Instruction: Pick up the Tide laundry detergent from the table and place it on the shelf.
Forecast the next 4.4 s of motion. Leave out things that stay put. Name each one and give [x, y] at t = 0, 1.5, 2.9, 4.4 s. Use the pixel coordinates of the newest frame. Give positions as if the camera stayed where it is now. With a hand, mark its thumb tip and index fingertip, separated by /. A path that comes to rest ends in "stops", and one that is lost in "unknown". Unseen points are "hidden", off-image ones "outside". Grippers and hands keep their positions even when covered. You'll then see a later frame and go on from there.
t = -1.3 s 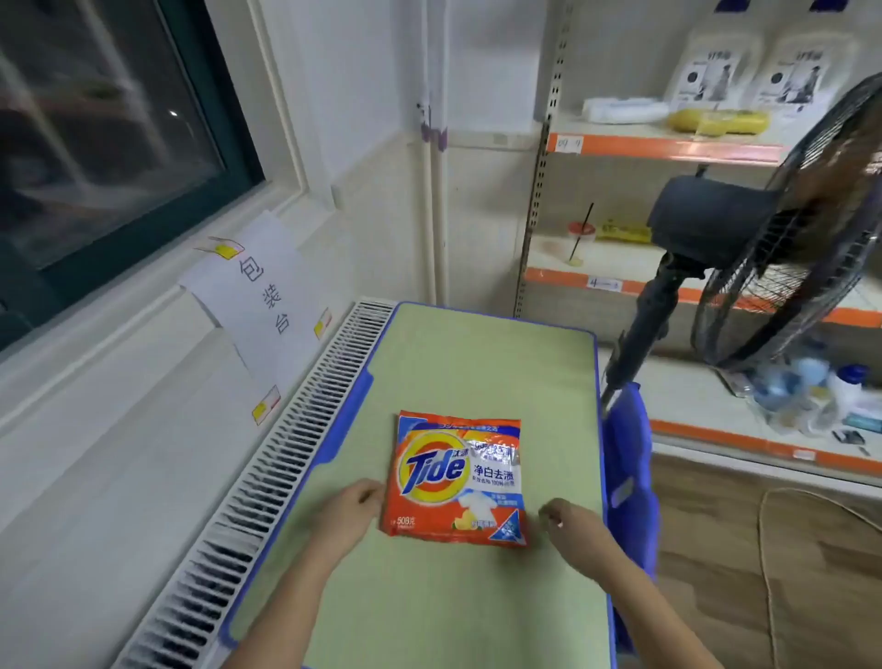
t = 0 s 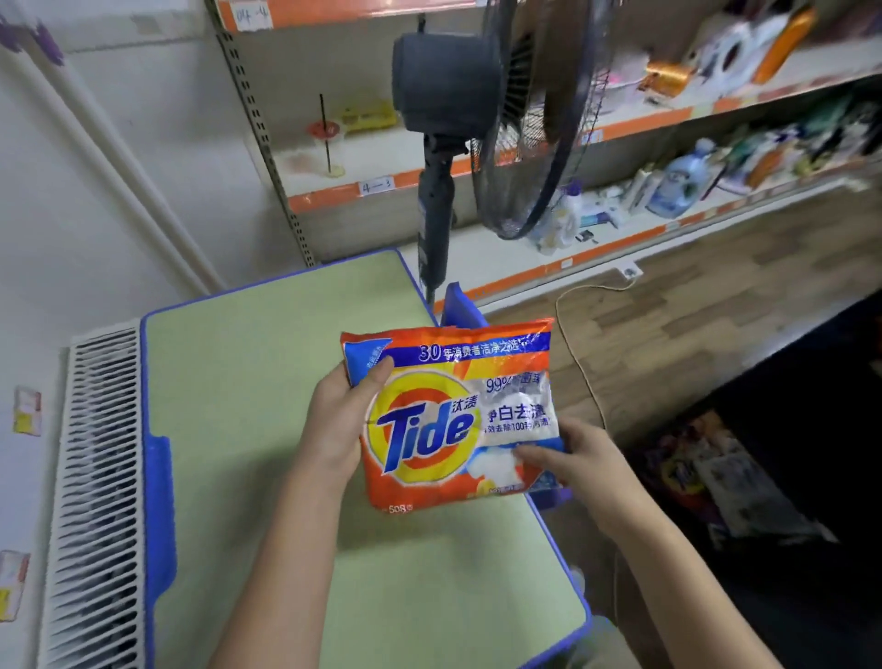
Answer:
orange Tide detergent bag: [455, 417] [722, 173] outside outside
left hand: [390, 360]/[393, 358] [701, 118]/[690, 132] outside outside
right hand: [517, 452]/[510, 435] [751, 205]/[749, 201] outside outside

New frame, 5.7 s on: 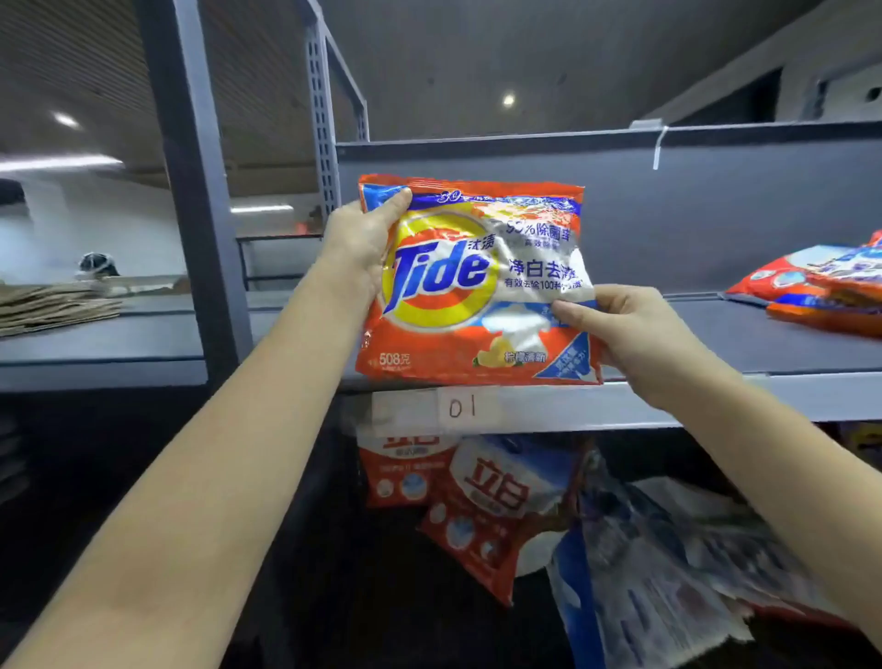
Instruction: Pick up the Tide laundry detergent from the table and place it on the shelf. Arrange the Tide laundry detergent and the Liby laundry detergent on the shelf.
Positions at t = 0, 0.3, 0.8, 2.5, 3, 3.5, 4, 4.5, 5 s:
orange Tide detergent bag: [475, 280] [432, 259] [405, 311] hidden [445, 313] stops
orange Tide detergent bag: [846, 276] hidden hidden outside outside [698, 236] [435, 281] [386, 320] [409, 299]
left hand: [417, 190]/[409, 209] [390, 190]/[379, 204] [371, 276]/[355, 279] outside/[860, 296] outside/[881, 235] [654, 185]/[661, 189] [390, 256]/[376, 276] [362, 283]/[345, 291] [623, 263]/[601, 267]
right hand: [551, 305]/[548, 309] [479, 274]/[481, 285] [450, 309]/[456, 312] outside outside [724, 224]/[701, 238] [466, 247]/[474, 255] [476, 262]/[480, 268] [757, 245]/[755, 253]

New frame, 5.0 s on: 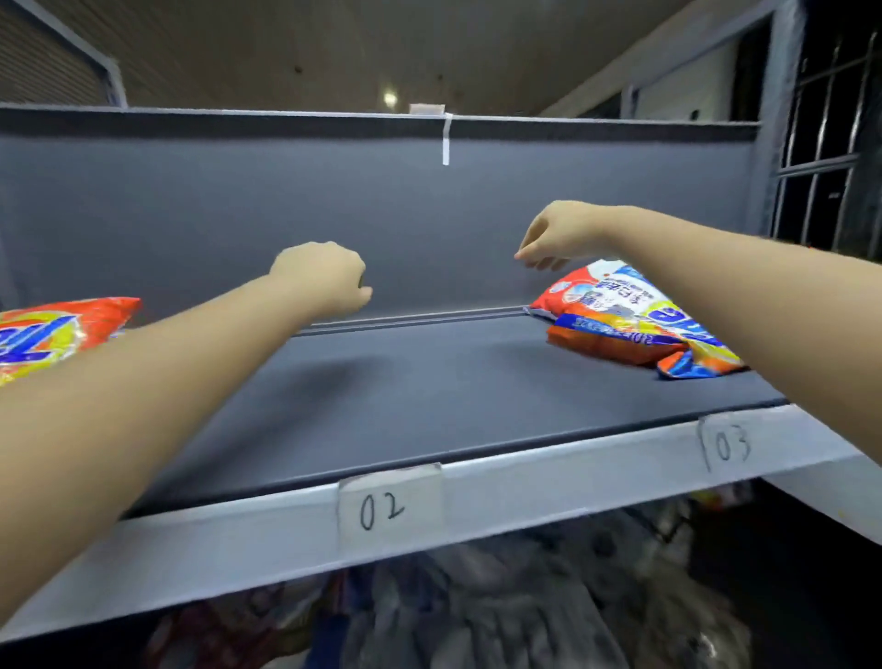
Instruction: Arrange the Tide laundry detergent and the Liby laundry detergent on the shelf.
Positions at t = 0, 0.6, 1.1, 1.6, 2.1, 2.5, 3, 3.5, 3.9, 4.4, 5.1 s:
orange Tide detergent bag: [648, 326] [697, 325] [686, 324] [655, 284] [381, 255] outside outside outside stops
orange Tide detergent bag: [739, 267] [739, 267] [739, 267] [739, 267] [739, 267] [739, 267] [739, 267] [739, 267] [739, 267] [733, 295] [693, 244]
left hand: [364, 280]/[346, 285] [609, 287]/[569, 304] [621, 293]/[591, 317] [551, 253]/[558, 261] [281, 186]/[292, 205] outside outside [315, 316]/[310, 320] [635, 289]/[614, 294] [707, 258]/[679, 273] [686, 222]/[666, 232]
right hand: [518, 256]/[523, 265] [739, 308]/[771, 334] [725, 325]/[723, 319] [653, 247]/[666, 238] [419, 182]/[419, 194] [67, 228]/[125, 255] [94, 334]/[102, 345] [401, 313]/[407, 314] [736, 273]/[724, 277] [854, 281]/outside [784, 225]/[775, 229]

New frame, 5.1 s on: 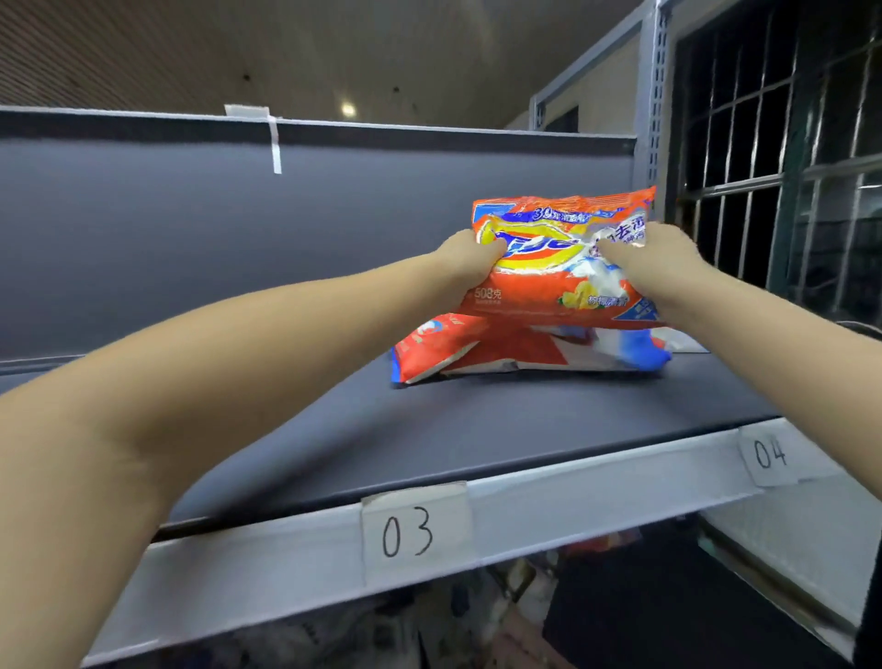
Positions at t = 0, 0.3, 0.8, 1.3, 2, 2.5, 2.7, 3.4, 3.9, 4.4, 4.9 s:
orange Tide detergent bag: [562, 262] [392, 272] [67, 291] [88, 359] outside stops
red, white and blue Liby detergent bag: [517, 348] [517, 348] [517, 348] [517, 348] [517, 348] [517, 348] [494, 325] [426, 312] [187, 278] [163, 336] [162, 307]
left hand: [504, 239]/[496, 250] [281, 242]/[283, 256] outside outside [204, 289]/[165, 308] [403, 276]/[386, 286] [423, 283]/[403, 292] [374, 271]/[367, 283] [52, 238]/[59, 252] [28, 296]/[19, 313] [295, 278]/[274, 297]
right hand: [599, 244]/[595, 249] [393, 246]/[402, 252] outside/[15, 287] outside/[18, 354] [324, 305]/[342, 313] [533, 299]/[536, 325] [527, 297]/[533, 326] [458, 293]/[460, 285] [257, 267]/[258, 256] [276, 310]/[295, 317] [533, 285]/[547, 295]

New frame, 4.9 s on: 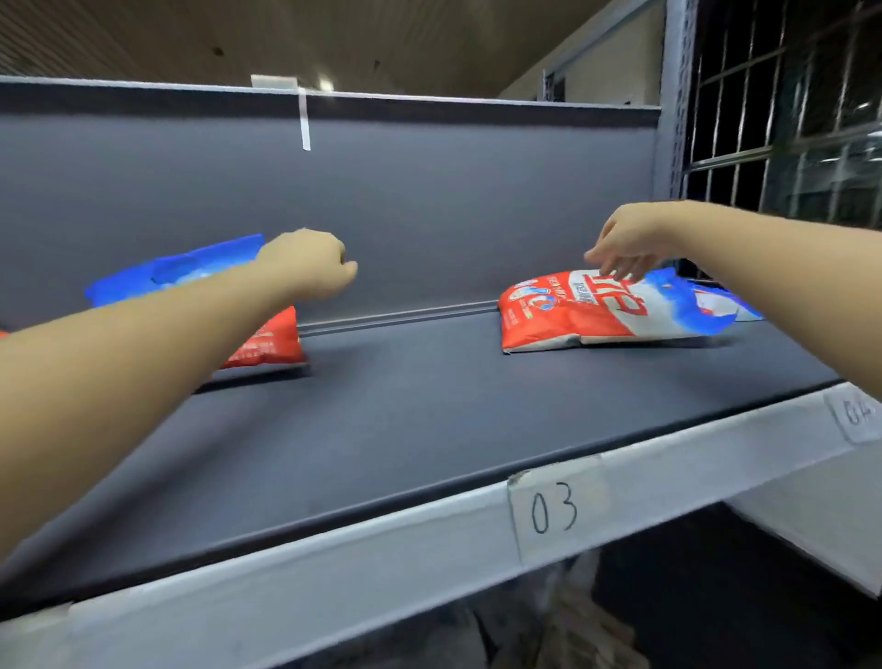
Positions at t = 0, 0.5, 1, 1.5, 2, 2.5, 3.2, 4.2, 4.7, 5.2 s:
red, white and blue Liby detergent bag: [606, 309] [614, 308] [605, 290] [579, 209] [545, 282] [408, 280] [39, 396] outside stops
red, white and blue Liby detergent bag: [728, 305] [728, 305] [728, 305] [728, 305] [728, 305] [728, 305] hidden [691, 299] [660, 302] [650, 260]
left hand: [344, 260]/[323, 280] [546, 281]/[524, 302] [540, 275]/[525, 299] [495, 173]/[488, 208] [475, 226]/[478, 244] [298, 232]/[307, 254] outside [609, 277]/[569, 284] [635, 280]/[595, 295] [631, 218]/[629, 254]
right hand: [587, 259]/[599, 269] [671, 274]/[678, 282] [625, 234]/[640, 246] [573, 89]/[580, 96] [579, 178]/[576, 197] [473, 297]/[456, 285] [73, 410]/[94, 420] [699, 279]/[713, 279] [714, 284]/[727, 289] [701, 179]/[671, 172]

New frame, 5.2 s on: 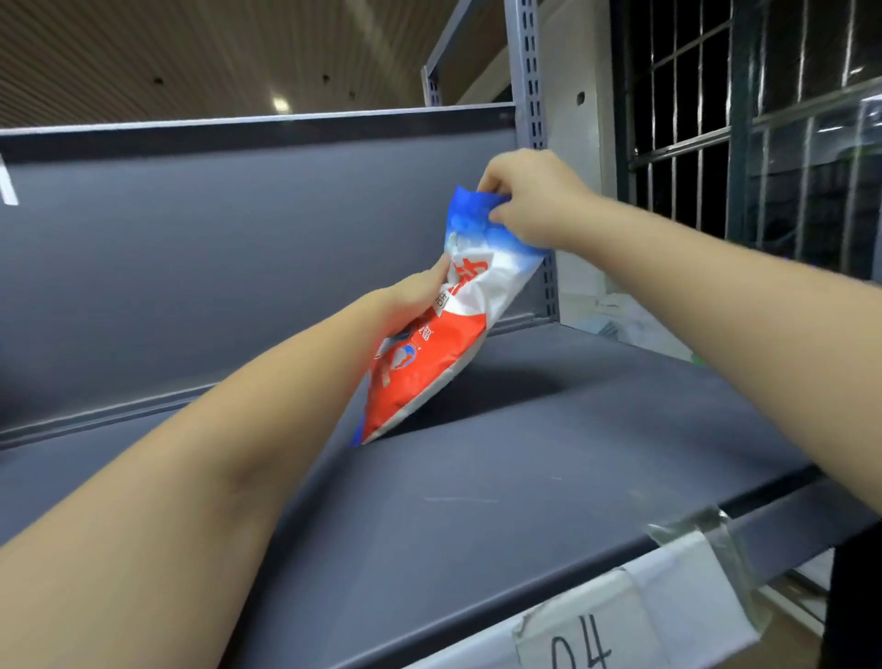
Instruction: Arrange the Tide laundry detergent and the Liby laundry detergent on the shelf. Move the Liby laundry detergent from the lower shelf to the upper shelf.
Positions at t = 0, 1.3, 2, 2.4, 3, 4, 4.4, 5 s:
red, white and blue Liby detergent bag: [441, 317] outside outside stops
left hand: [454, 251]/[467, 294] outside outside unknown
right hand: [511, 199]/[482, 191] [33, 390]/[65, 377] outside unknown

